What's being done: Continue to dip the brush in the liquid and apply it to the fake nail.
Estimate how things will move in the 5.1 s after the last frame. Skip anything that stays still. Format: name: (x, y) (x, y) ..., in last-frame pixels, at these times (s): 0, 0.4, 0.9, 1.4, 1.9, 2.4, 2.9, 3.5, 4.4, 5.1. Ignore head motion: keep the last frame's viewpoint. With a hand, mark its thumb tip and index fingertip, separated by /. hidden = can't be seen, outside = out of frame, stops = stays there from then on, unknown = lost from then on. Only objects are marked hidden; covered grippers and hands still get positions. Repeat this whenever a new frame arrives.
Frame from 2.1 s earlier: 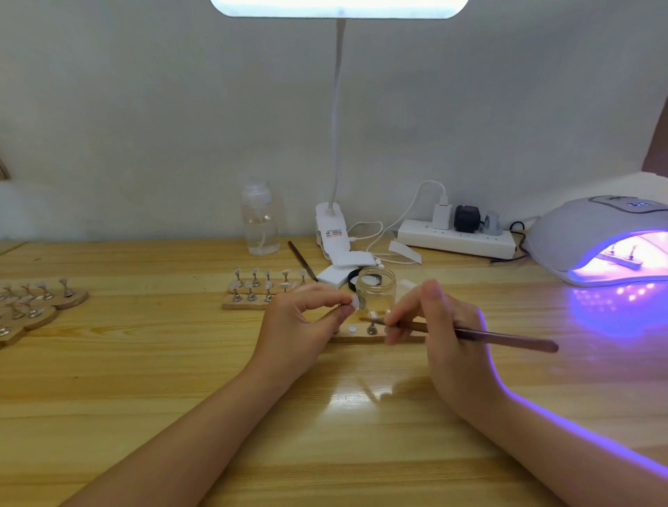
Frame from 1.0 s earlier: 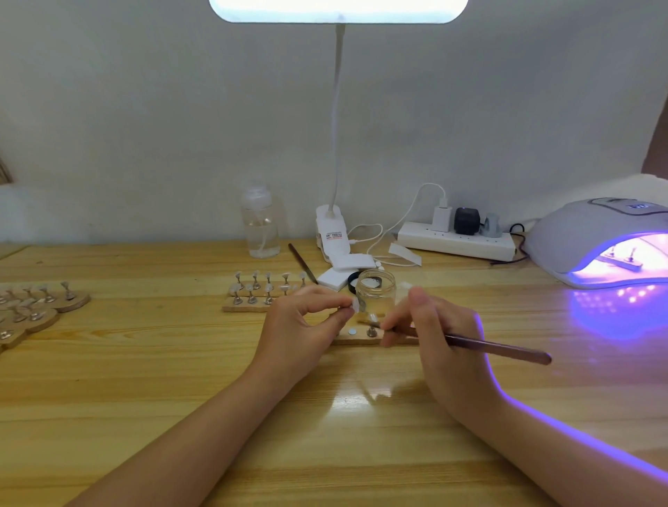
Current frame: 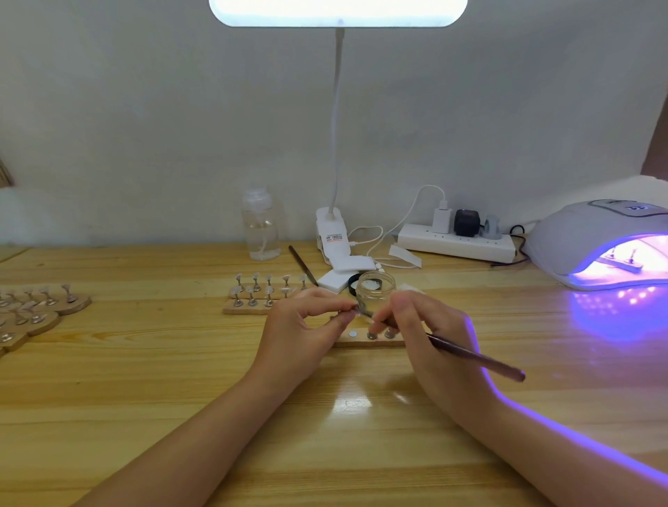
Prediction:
long brown nail brush: (440, 343) (456, 345) (440, 345) (441, 346) (448, 351) (437, 346) (432, 344) (433, 344) (437, 343) (448, 346)
right hand: (398, 290)/(370, 319) (407, 294)/(382, 328) (399, 294)/(368, 319) (397, 294)/(371, 318) (401, 297)/(374, 331) (391, 298)/(366, 327) (377, 305)/(377, 292) (397, 298)/(370, 322) (401, 294)/(372, 322) (410, 294)/(377, 326)

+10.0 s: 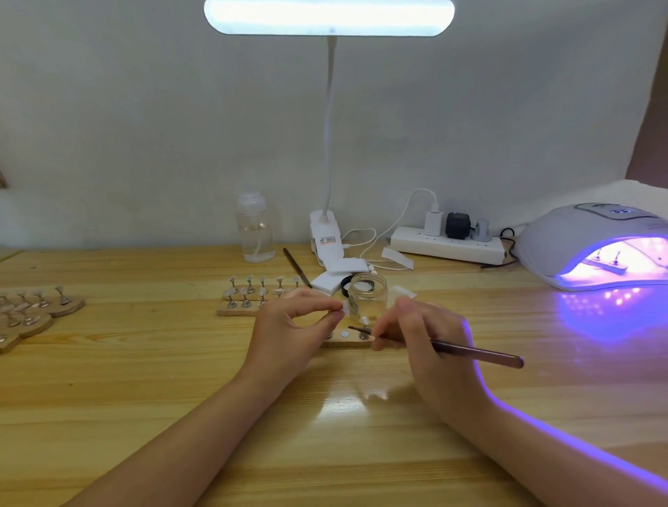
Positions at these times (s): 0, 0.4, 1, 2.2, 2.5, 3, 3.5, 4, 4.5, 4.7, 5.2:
long brown nail brush: (436, 346) (424, 345) (425, 342) (422, 343) (419, 343) (429, 347) (427, 346) (421, 342) (431, 347) (428, 345) (443, 330)
right hand: (399, 297)/(368, 332) (387, 295)/(362, 320) (391, 296)/(363, 322) (391, 298)/(363, 325) (388, 298)/(361, 324) (392, 299)/(365, 327) (390, 299)/(361, 328) (385, 299)/(361, 317) (392, 294)/(364, 327) (391, 295)/(362, 327) (415, 288)/(380, 315)

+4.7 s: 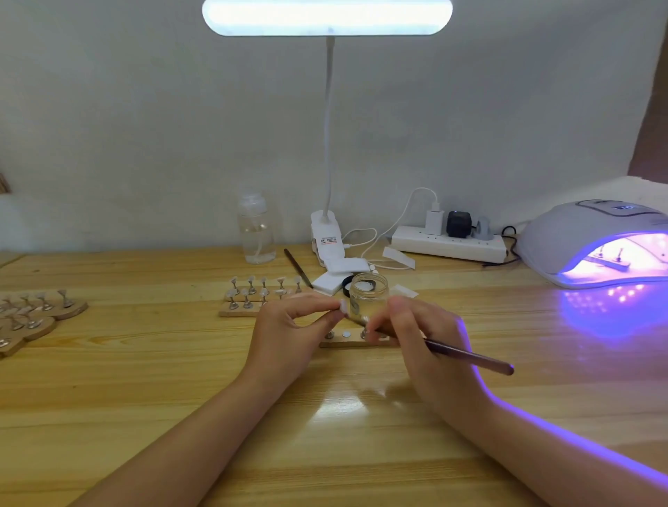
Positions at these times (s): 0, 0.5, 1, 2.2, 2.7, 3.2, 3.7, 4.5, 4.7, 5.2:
long brown nail brush: (429, 344) (444, 329) (437, 332) (413, 352) (413, 356) (426, 324) (398, 332) (402, 336) (404, 334) (410, 235)
fake nail on small metal stand: (342, 306) (347, 315) (344, 323) stops
fake nail on small metal stand: (365, 330) (365, 330) (365, 330) (365, 330) (365, 330) (365, 330) (365, 327) (355, 316) (349, 314) (331, 299)
left hand: (346, 313)/(350, 295) (356, 316)/(357, 314) (356, 331)/(344, 291) (338, 342)/(336, 332) (338, 342)/(337, 332) (338, 343)/(334, 329) (339, 332)/(338, 331) (357, 328)/(362, 305) (356, 322)/(363, 308) (337, 307)/(343, 301)
right hand: (392, 294)/(363, 327) (416, 287)/(381, 314) (408, 287)/(374, 319) (369, 309)/(352, 343) (362, 318)/(350, 350) (388, 285)/(373, 278) (362, 335)/(359, 312) (355, 325)/(355, 298) (359, 315)/(354, 292) (373, 224)/(384, 248)

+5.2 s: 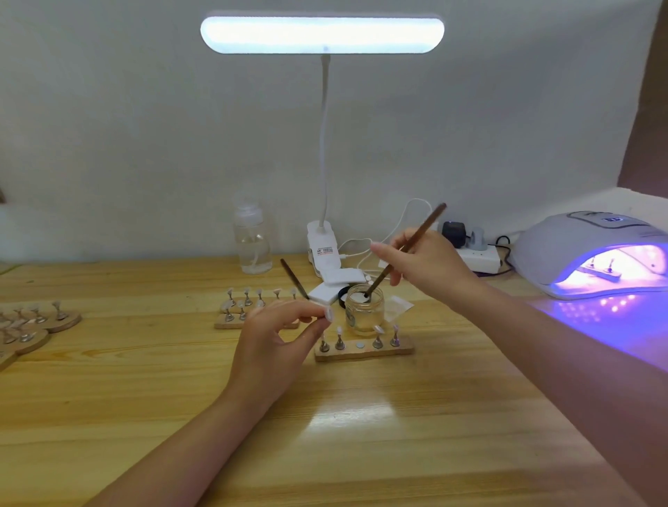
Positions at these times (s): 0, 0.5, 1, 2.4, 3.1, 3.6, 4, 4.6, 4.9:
long brown nail brush: (405, 249) (390, 257) (430, 250) (420, 360) (427, 364) (420, 363) (426, 363) (417, 359) (413, 358)
fake nail on small metal stand: (327, 314) (326, 313) (327, 314) (335, 323) (336, 327) (335, 324) stops
left hand: (333, 321)/(338, 315) (331, 322)/(334, 312) (333, 323)/(336, 315) (334, 330)/(340, 317) (336, 329)/(343, 315) (335, 329)/(341, 316) (336, 329)/(341, 308) (335, 328)/(340, 302) (332, 327)/(341, 310)
right hand: (368, 238)/(379, 261) (351, 252)/(377, 274) (408, 227)/(418, 258) (382, 315)/(355, 324) (387, 314)/(357, 335) (379, 317)/(348, 334) (389, 314)/(354, 333) (377, 316)/(351, 324) (376, 315)/(350, 325)

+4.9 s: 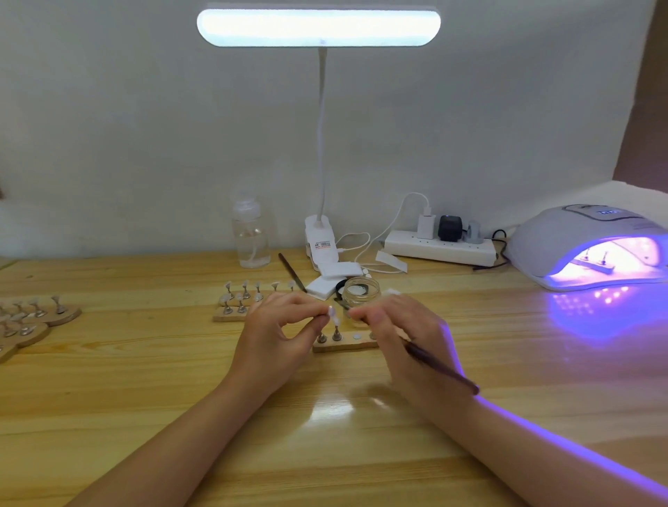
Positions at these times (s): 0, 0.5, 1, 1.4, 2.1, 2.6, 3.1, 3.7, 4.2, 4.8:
long brown nail brush: (408, 346) (422, 348) (420, 347) (411, 346) (418, 352) (408, 346) (417, 337) (407, 344) (414, 342) (413, 347)
right hand: (372, 305)/(347, 315) (397, 302)/(356, 326) (390, 299)/(355, 333) (385, 299)/(349, 312) (384, 301)/(348, 331) (378, 303)/(346, 318) (379, 296)/(351, 309) (380, 303)/(345, 317) (385, 300)/(349, 312) (380, 303)/(347, 316)

